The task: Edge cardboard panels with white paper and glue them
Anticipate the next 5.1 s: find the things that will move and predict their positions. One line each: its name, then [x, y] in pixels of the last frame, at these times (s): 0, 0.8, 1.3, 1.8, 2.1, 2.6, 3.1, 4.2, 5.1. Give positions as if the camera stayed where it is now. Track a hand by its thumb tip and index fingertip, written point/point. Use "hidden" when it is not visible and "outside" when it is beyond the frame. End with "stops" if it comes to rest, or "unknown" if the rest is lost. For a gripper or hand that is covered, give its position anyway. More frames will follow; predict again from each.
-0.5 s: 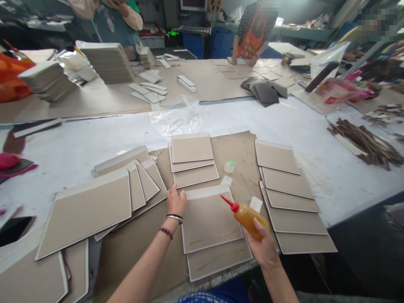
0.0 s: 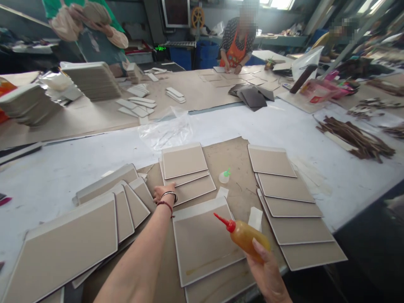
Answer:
glue bottle with red nozzle: [249, 238] [271, 261] [260, 266] [218, 256] [206, 255] [212, 254] [247, 249] [205, 227] [222, 219]
bunch of three white-edged cardboard panels: [186, 173] [190, 198] [197, 199] stops
left hand: [176, 180]/[167, 181] [176, 210]/[172, 207] [184, 218]/[179, 217] [175, 236]/[172, 231] [174, 236]/[172, 232] [174, 236]/[172, 232] [176, 235]/[172, 230] [171, 224]/[171, 220] [173, 223]/[172, 220]
right hand: [254, 240]/[249, 229] [279, 265]/[268, 248] [267, 270]/[262, 256] [215, 266]/[228, 246] [202, 264]/[216, 244] [208, 261]/[222, 243] [242, 253]/[257, 241] [201, 229]/[214, 219] [217, 221]/[231, 213]

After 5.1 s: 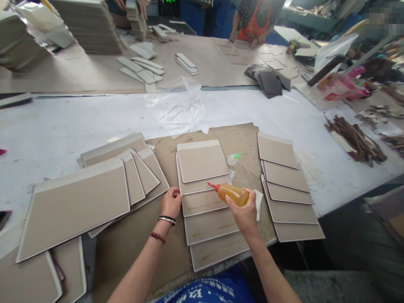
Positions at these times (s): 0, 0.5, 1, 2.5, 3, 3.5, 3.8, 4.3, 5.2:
glue bottle with red nozzle: [233, 195] [252, 196] [217, 185] [234, 191] [241, 212] [250, 241] [262, 248] [225, 245] outside
white-edged cardboard panel: [76, 206] [76, 206] [76, 206] [76, 206] [85, 202] [68, 205] [18, 263] outside outside
left hand: [182, 194]/[180, 192] [182, 193]/[180, 191] [177, 186]/[182, 179] [179, 191]/[186, 183] [53, 211]/[35, 212] [23, 200]/[21, 209] outside outside outside
right hand: [228, 196]/[242, 190] [245, 197]/[261, 193] [213, 187]/[225, 180] [232, 187]/[231, 182] unknown

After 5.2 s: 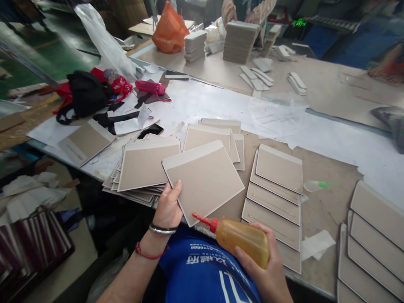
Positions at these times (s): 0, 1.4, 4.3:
glue bottle with red nozzle: [241, 240] [285, 230] [278, 224]
white-edged cardboard panel: [203, 181] [222, 178] [286, 153]
white-edged cardboard panel: [203, 137] [203, 137] [221, 153]
left hand: [182, 181]/[181, 173] [199, 176]/[199, 167] [208, 142]/[209, 140]
right hand: [239, 243]/[253, 227] [283, 232]/[298, 226] [282, 225]/[283, 215]

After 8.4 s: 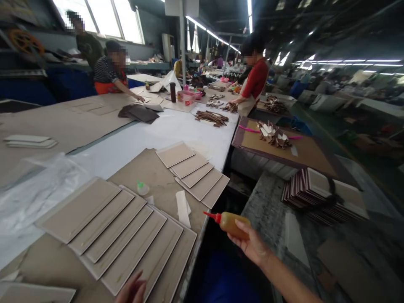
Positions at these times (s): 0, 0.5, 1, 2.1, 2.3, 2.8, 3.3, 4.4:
glue bottle with red nozzle: [234, 225] [235, 192] [231, 194] [243, 176] [244, 176] [225, 182] [221, 182] [226, 179]
right hand: [238, 222]/[234, 220] [235, 193]/[238, 187] [231, 196]/[232, 187] [241, 179]/[245, 171] [242, 178]/[246, 171] [225, 184]/[228, 177] [221, 185]/[223, 176] [225, 179]/[229, 174]

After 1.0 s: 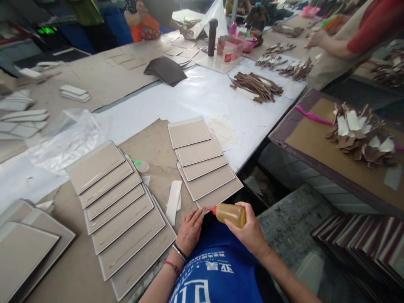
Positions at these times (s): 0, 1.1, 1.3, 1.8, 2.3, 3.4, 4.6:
glue bottle with red nozzle: [230, 215] [260, 197] [264, 197] [227, 198] [223, 194] [232, 193] [209, 174]
left hand: [198, 223]/[205, 214] [203, 220]/[205, 214] [203, 220]/[205, 214] [199, 218]/[202, 209] [196, 210]/[197, 200] [199, 211]/[197, 200] [192, 189]/[193, 180]
right hand: [229, 219]/[236, 205] [256, 200]/[267, 191] [259, 199]/[271, 191] [225, 202]/[234, 192] [221, 198]/[229, 186] [230, 194]/[240, 186] [206, 177]/[214, 168]

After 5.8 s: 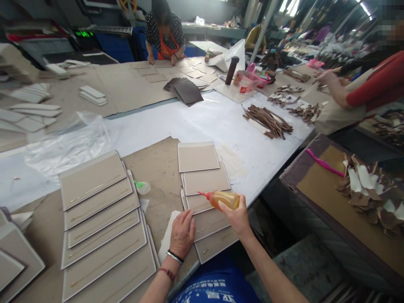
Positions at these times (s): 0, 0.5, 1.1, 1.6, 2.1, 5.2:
glue bottle with red nozzle: [225, 200] [215, 193] [248, 194] [212, 176] [202, 168] outside
left hand: [192, 221]/[193, 212] [189, 205]/[189, 196] [189, 207]/[189, 195] [190, 205]/[189, 195] [184, 188]/[184, 180] unknown
right hand: [220, 202]/[232, 196] [213, 196]/[222, 188] [243, 195]/[255, 190] [209, 177]/[219, 173] [198, 170]/[208, 164] outside

